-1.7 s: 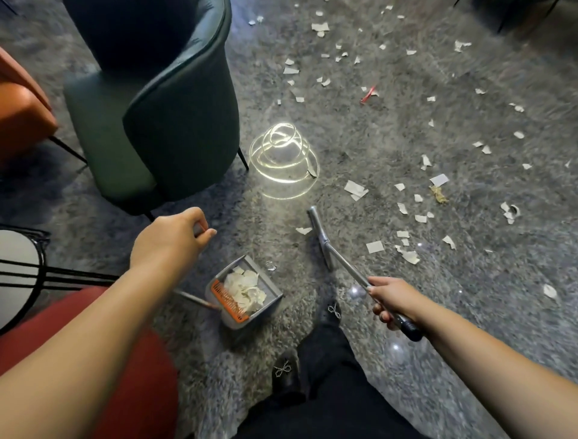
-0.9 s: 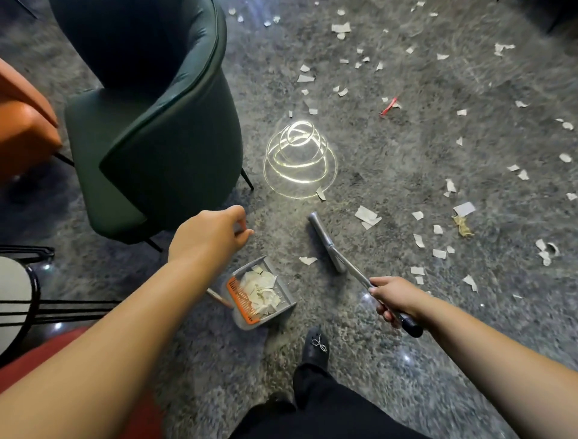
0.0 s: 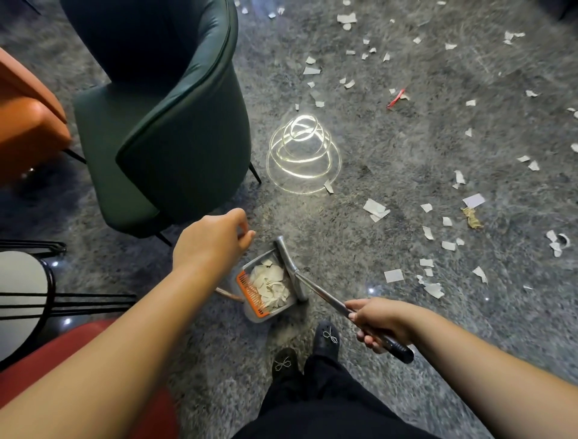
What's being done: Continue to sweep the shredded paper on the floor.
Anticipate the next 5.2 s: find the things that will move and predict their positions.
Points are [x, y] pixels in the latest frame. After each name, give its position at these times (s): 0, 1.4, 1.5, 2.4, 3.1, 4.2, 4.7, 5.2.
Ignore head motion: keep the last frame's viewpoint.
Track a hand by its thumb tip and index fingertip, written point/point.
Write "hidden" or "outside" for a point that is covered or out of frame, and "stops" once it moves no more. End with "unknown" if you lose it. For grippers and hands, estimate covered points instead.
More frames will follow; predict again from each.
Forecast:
broom with metal handle: [325, 295] [301, 308] [299, 313] [396, 172] [378, 148] [419, 186] [449, 188] [455, 186]
gray dustpan with orange comb: [269, 286] [231, 307] [232, 307] [327, 159] [348, 120] [360, 130] [367, 126] [381, 121]
pile of shredded paper: [270, 283] [232, 304] [232, 303] [329, 157] [350, 118] [365, 129] [371, 126] [384, 122]
left hand: [252, 228]/[238, 231] [225, 248]/[209, 252] [220, 250]/[205, 254] [304, 124]/[292, 123] [337, 76]/[329, 72] [349, 79]/[341, 75] [357, 55]/[350, 50] [382, 54]/[376, 50]
right hand: [353, 315]/[339, 305] [331, 348]/[328, 344] [331, 357]/[329, 350] [415, 194]/[414, 199] [405, 162]/[402, 168] [429, 218]/[426, 214] [460, 215]/[455, 212] [469, 209]/[468, 206]

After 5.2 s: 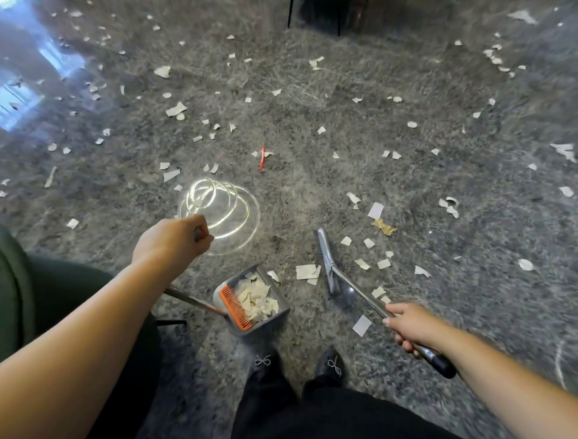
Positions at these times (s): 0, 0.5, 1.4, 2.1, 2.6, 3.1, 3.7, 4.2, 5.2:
broom with metal handle: [359, 292] [349, 288] [266, 295] [268, 285] [277, 283] [238, 293] [288, 299] [390, 339] [433, 359]
gray dustpan with orange comb: [252, 300] [246, 275] [203, 268] [193, 275] [181, 272] [175, 273] [213, 274] [303, 284] [383, 298]
pile of shredded paper: [256, 299] [250, 275] [207, 268] [199, 274] [184, 272] [179, 273] [217, 275] [308, 285] [387, 298]
left hand: [210, 233]/[201, 237] [231, 210]/[223, 209] [193, 212]/[184, 212] [184, 222]/[177, 220] [170, 220]/[161, 220] [166, 220]/[157, 220] [190, 222]/[180, 221] [290, 231]/[282, 226] [391, 247]/[381, 242]
right hand: [385, 319]/[382, 303] [365, 318]/[367, 304] [282, 320]/[284, 307] [282, 317]/[285, 299] [284, 307]/[292, 292] [255, 319]/[257, 304] [299, 337]/[306, 318] [395, 381]/[402, 363] [443, 398]/[445, 385]

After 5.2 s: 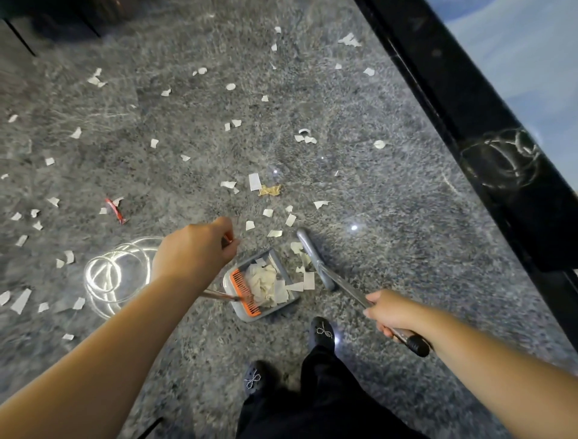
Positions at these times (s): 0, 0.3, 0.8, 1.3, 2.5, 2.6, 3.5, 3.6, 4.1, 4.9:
broom with metal handle: [344, 285] [314, 305] [306, 314] [308, 313] [345, 185] [345, 177] [304, 172] [291, 176] [235, 214] [250, 209]
gray dustpan with orange comb: [261, 285] [253, 290] [237, 303] [215, 318] [242, 191] [241, 186] [200, 178] [195, 179] [174, 191] [158, 204]
pile of shredded paper: [264, 281] [260, 288] [241, 302] [221, 314] [246, 188] [246, 182] [204, 175] [199, 176] [175, 189] [161, 202]
crumpled yellow scrap: [270, 190] [270, 190] [270, 190] [270, 190] [270, 190] [270, 190] [270, 190] [265, 192] [196, 213] [196, 213]
left hand: [236, 236]/[223, 240] [231, 245]/[216, 249] [221, 251]/[206, 254] [173, 259]/[158, 264] [188, 137]/[178, 142] [181, 133]/[173, 137] [159, 131]/[151, 132] [155, 131]/[146, 133] [136, 151]/[124, 153] [128, 158]/[117, 161]
right hand: [365, 310]/[364, 296] [337, 326]/[334, 313] [334, 339]/[330, 332] [327, 344]/[333, 318] [361, 202]/[359, 197] [363, 195]/[359, 191] [319, 180]/[320, 177] [308, 184]/[308, 180] [255, 223]/[255, 221] [266, 222]/[268, 214]

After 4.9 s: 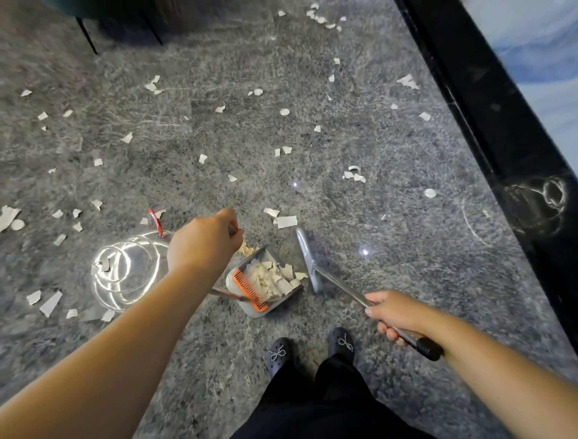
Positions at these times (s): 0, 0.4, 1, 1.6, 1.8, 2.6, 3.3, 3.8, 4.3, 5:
broom with metal handle: [343, 287] [328, 283] [318, 285] [337, 269] [328, 265] [109, 331] outside outside outside outside
gray dustpan with orange comb: [264, 281] [263, 279] [267, 283] [273, 301] [265, 313] outside outside outside outside hidden
pile of shredded paper: [267, 280] [266, 277] [271, 281] [277, 294] [268, 305] outside outside outside outside hidden
left hand: [238, 227]/[229, 230] [240, 226]/[231, 230] [246, 240]/[236, 243] [204, 306]/[196, 316] [182, 339]/[175, 353] outside outside outside unknown
right hand: [367, 310]/[361, 293] [344, 307]/[344, 290] [346, 308]/[337, 290] [377, 283]/[361, 268] [367, 277]/[351, 263] [145, 330]/[138, 314] outside outside outside outside

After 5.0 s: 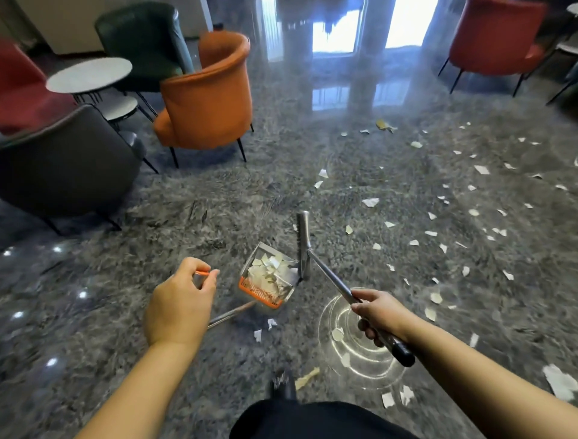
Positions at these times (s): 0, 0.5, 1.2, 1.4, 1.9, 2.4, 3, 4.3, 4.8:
broom with metal handle: [332, 276] [321, 168] [326, 91] [322, 74] [307, 47] [301, 28] [278, 12] outside outside
gray dustpan with orange comb: [270, 276] [278, 149] [301, 68] [298, 51] [286, 26] [283, 11] outside outside outside
pile of shredded paper: [271, 273] [280, 147] [302, 67] [298, 50] [287, 25] [284, 11] outside outside outside
left hand: [215, 271]/[207, 278] [246, 140]/[241, 142] [280, 65]/[277, 64] [279, 48]/[276, 49] [273, 24]/[270, 23] [270, 10]/[268, 9] outside outside outside
right hand: [353, 307]/[347, 291] [332, 183]/[329, 178] [333, 98]/[332, 99] [329, 81]/[327, 82] [313, 51]/[312, 52] [305, 30]/[305, 32] [283, 13]/[281, 16] outside outside

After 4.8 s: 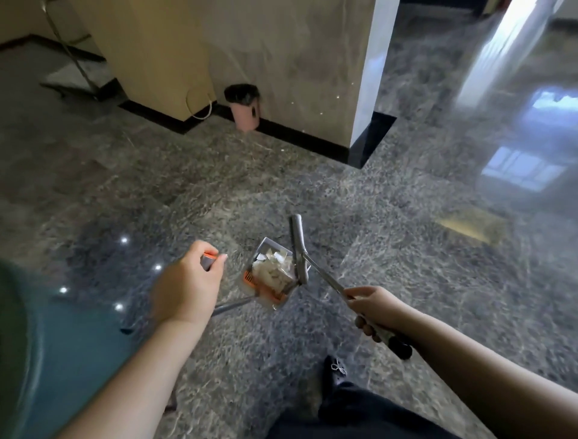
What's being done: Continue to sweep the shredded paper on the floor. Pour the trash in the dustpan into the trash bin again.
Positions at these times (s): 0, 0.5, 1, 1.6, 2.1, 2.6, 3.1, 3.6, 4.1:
broom with metal handle: [328, 278] [302, 161] [276, 104] [271, 44] [263, 20] [261, 5] [267, 5] [270, 5] [275, 14]
gray dustpan with orange comb: [271, 273] [258, 147] [241, 86] [243, 26] [239, 1] outside outside outside outside
pile of shredded paper: [274, 269] [260, 144] [242, 84] [245, 23] outside outside outside outside outside
left hand: [225, 257]/[214, 260] [224, 138]/[215, 139] [216, 78]/[211, 79] [219, 15]/[216, 17] outside outside outside outside outside
right hand: [351, 304]/[340, 299] [317, 172]/[312, 171] [288, 110]/[285, 112] [283, 47]/[280, 50] [274, 23]/[272, 27] [273, 7]/[269, 10] [276, 7]/[273, 10] [277, 10]/[275, 9] [280, 16]/[279, 21]

